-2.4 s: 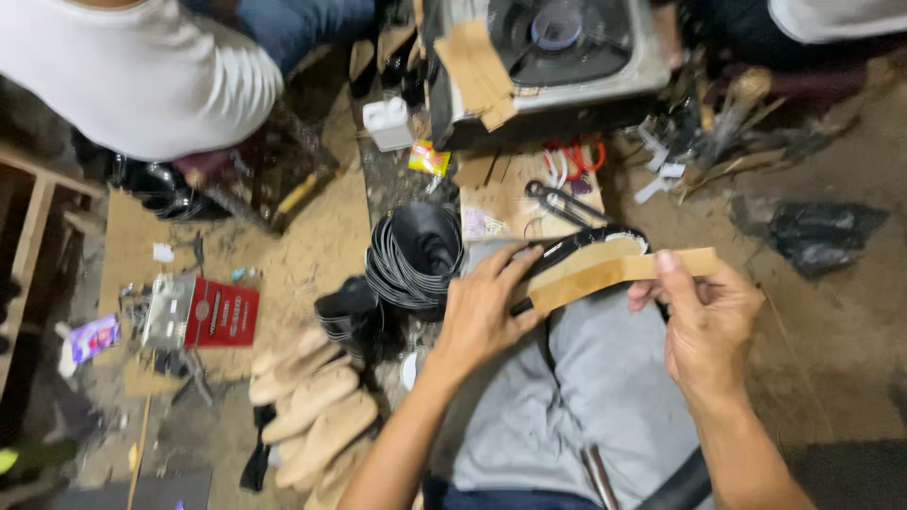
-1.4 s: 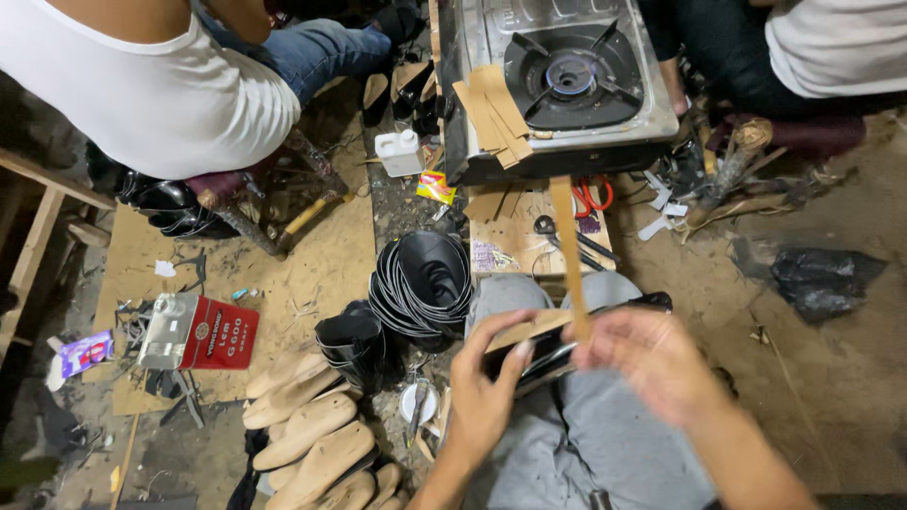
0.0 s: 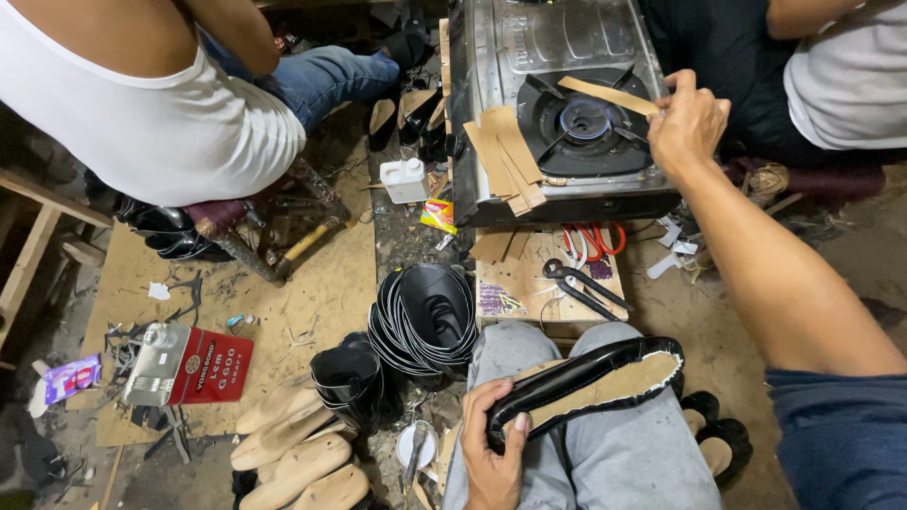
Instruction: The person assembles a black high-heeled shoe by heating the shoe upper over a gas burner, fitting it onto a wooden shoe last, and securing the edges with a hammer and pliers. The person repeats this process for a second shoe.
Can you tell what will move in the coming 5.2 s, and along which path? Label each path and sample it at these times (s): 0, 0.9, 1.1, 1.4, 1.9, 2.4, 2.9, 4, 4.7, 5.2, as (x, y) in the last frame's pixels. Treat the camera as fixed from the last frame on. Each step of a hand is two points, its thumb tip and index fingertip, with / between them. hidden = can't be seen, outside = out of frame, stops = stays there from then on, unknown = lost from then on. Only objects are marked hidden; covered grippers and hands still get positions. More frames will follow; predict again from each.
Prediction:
black shoe on a wooden last: (588, 385) (594, 380) (596, 381) (591, 376) (598, 399) (592, 399) (599, 390) (598, 398) (608, 398) (599, 394)
tan cardboard strip: (609, 95) (611, 87) (598, 89) (597, 164) (598, 399) (598, 399) (590, 386) (585, 395) (598, 393) (589, 390)
left hand: (521, 415)/(507, 388) (525, 413)/(512, 385) (529, 409)/(513, 380) (508, 380)/(506, 357) (495, 378)/(531, 367) (527, 384)/(527, 368) (526, 378)/(519, 363) (523, 387)/(515, 370) stops
right hand: (655, 114)/(668, 79) (651, 109)/(673, 79) (640, 108)/(659, 73) (662, 198)/(671, 170) (688, 424)/(675, 411) (680, 426)/(665, 412) outside (637, 493)/(648, 501) (713, 494)/(703, 498) (696, 494)/outside

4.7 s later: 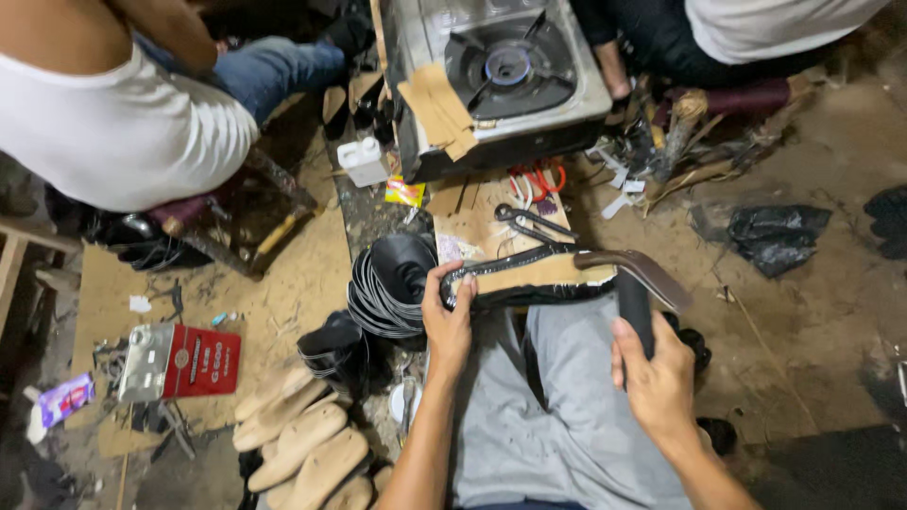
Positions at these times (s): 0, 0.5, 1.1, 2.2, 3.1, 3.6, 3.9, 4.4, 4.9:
black shoe on a wooden last: (536, 276) (530, 276) (532, 274) (549, 293) (557, 287) (557, 310) (542, 321) (540, 329) (551, 328)
tan cardboard strip: (527, 273) (521, 275) (523, 275) (541, 300) (552, 292) hidden hidden hidden hidden
black-handled hammer: (633, 300) (622, 302) (521, 327) (693, 452) stops
left hand: (469, 280)/(463, 265) (469, 280)/(462, 266) (429, 278)/(458, 266) (499, 316)/(477, 289) (527, 327)/(501, 268) (495, 281)/(583, 258) (472, 222)/(564, 216) (478, 240)/(554, 234) (530, 276)/(520, 230)
right hand: (618, 325)/(615, 334) (607, 329)/(607, 346) (522, 330)/(531, 314) (620, 320)/(619, 305) (601, 324)/(608, 306) (559, 405)/(601, 342) (548, 421)/(591, 355) (546, 420)/(583, 358) (554, 415)/(594, 361)

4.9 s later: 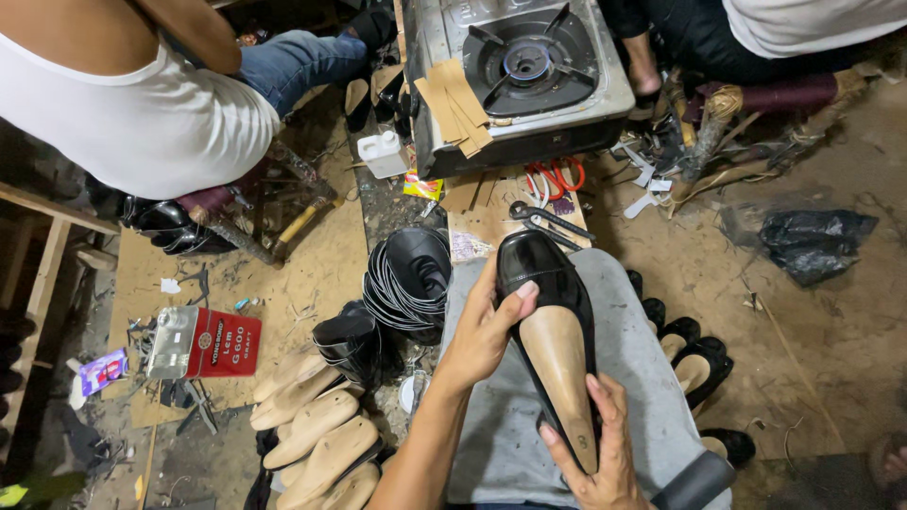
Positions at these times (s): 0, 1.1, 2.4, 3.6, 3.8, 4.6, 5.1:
black shoe on a wooden last: (550, 343) (585, 341) (595, 337) (512, 359) (529, 351) (749, 426) (747, 431)
left hand: (529, 289)/(522, 240) (584, 307)/(574, 283) (584, 332)/(558, 285) (478, 276)/(526, 265) (480, 265)/(530, 260) (508, 312)/(508, 283) (516, 306)/(520, 278)
right hand: (550, 432)/(594, 379) (621, 405)/(593, 413) (648, 394)/(576, 389) (518, 460)/(552, 387) (529, 443)/(563, 377) (781, 425)/(750, 432) (719, 435)/(725, 444)

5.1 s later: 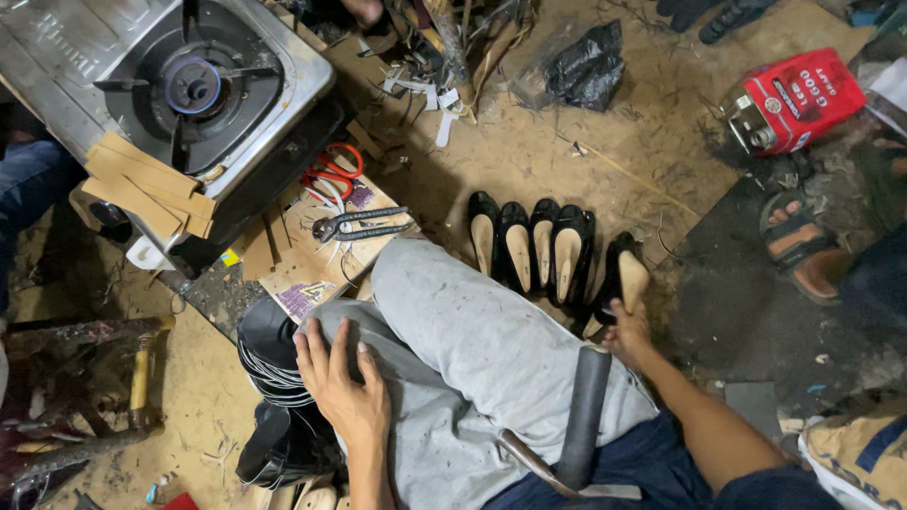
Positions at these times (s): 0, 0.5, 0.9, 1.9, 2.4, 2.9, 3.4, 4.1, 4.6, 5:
black shoe on a wooden last: (624, 280) (605, 271) hidden hidden hidden hidden hidden hidden hidden hidden
bare wooden shoe last: hidden hidden hidden outside outside outside outside outside (342, 353) (337, 394)
left hand: (361, 348)/(344, 320) (359, 355)/(344, 331) (360, 352)/(343, 328) (359, 383)/(365, 357) outside outside outside outside (348, 455)/(291, 367) (417, 354)/(327, 302)
right hand: (610, 294)/(619, 295) (554, 305)/(542, 296) (457, 266)/(441, 229) (386, 357)/(350, 314) (378, 363)/(349, 320) (379, 358)/(350, 319) (386, 347)/(356, 311) (354, 368)/(317, 328) (392, 300)/(383, 257) (405, 341)/(403, 298)

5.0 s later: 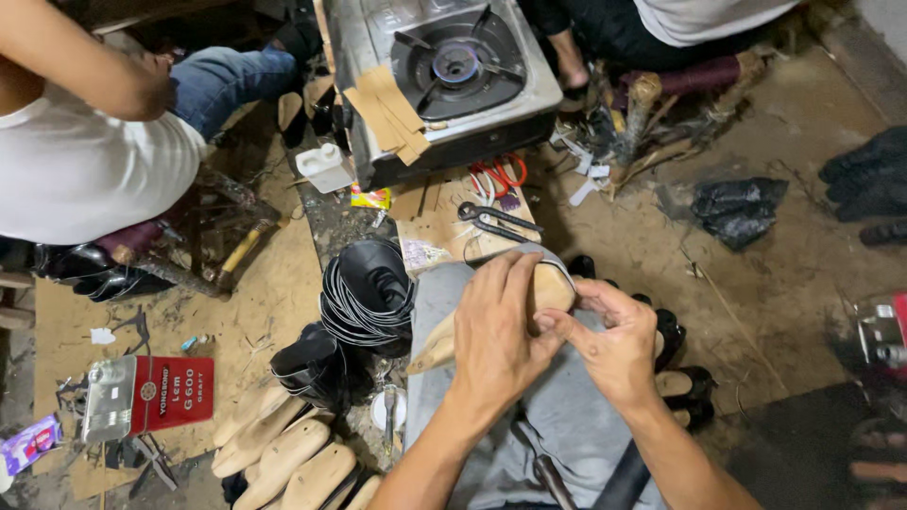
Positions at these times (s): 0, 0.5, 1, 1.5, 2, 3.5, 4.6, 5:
bare wooden shoe last: (489, 319) (487, 320) (529, 297) (515, 255) outside (472, 161) (474, 308) (460, 311)
left hand: (562, 323)/(534, 249) (555, 320)/(541, 257) (474, 361)/(459, 310) (426, 332)/(441, 301) outside/(432, 5) (393, 194)/(401, 191) (550, 324)/(537, 261) (536, 316)/(512, 256)
right hand: (541, 316)/(555, 285) (545, 313)/(556, 290) (614, 254)/(612, 255) (617, 246)/(616, 215) (517, 307)/(518, 277) (580, 270)/(568, 244) (547, 319)/(553, 275) (524, 314)/(532, 270)

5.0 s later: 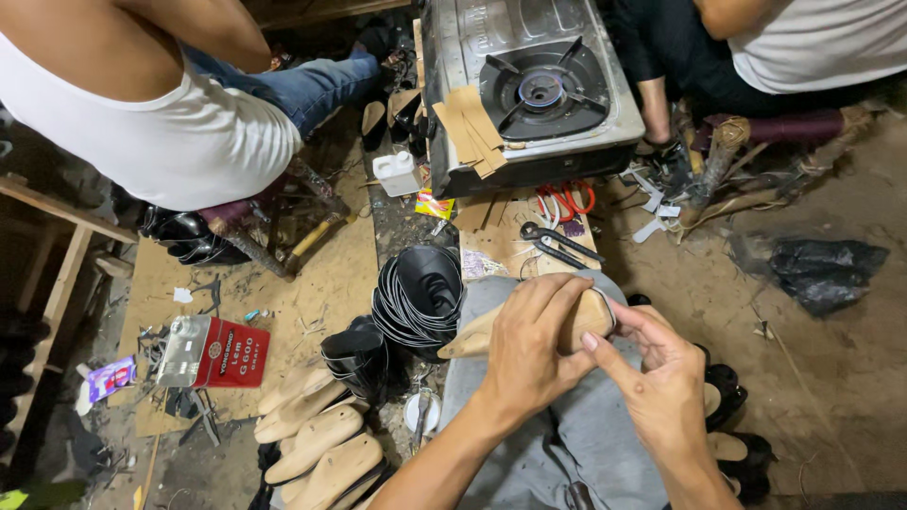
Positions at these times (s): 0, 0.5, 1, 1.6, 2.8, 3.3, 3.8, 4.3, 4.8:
bare wooden shoe last: (524, 326) (565, 315) (559, 316) (550, 311) stops
large stack of black shoe uppers: (418, 296) (418, 296) (418, 296) (418, 296) (418, 296) (419, 290) (419, 290) (417, 290) (412, 277)
small stack of black shoe uppers: (357, 356) (357, 356) (357, 356) (346, 332) (354, 342) stops
left hand: (599, 344)/(584, 281) (543, 341)/(518, 302) (446, 340)/(453, 327) (359, 343)/(359, 329) (364, 351)/(365, 334) (456, 268)/(443, 275) (463, 269)/(439, 275) (445, 266)/(418, 276) (409, 266)/(395, 252)
right hand: (585, 340)/(599, 299) (630, 311)/(634, 299) (636, 301)/(645, 296) (623, 318)/(634, 303) (618, 321)/(632, 303) (617, 321)/(634, 298) (613, 318)/(629, 296) stops

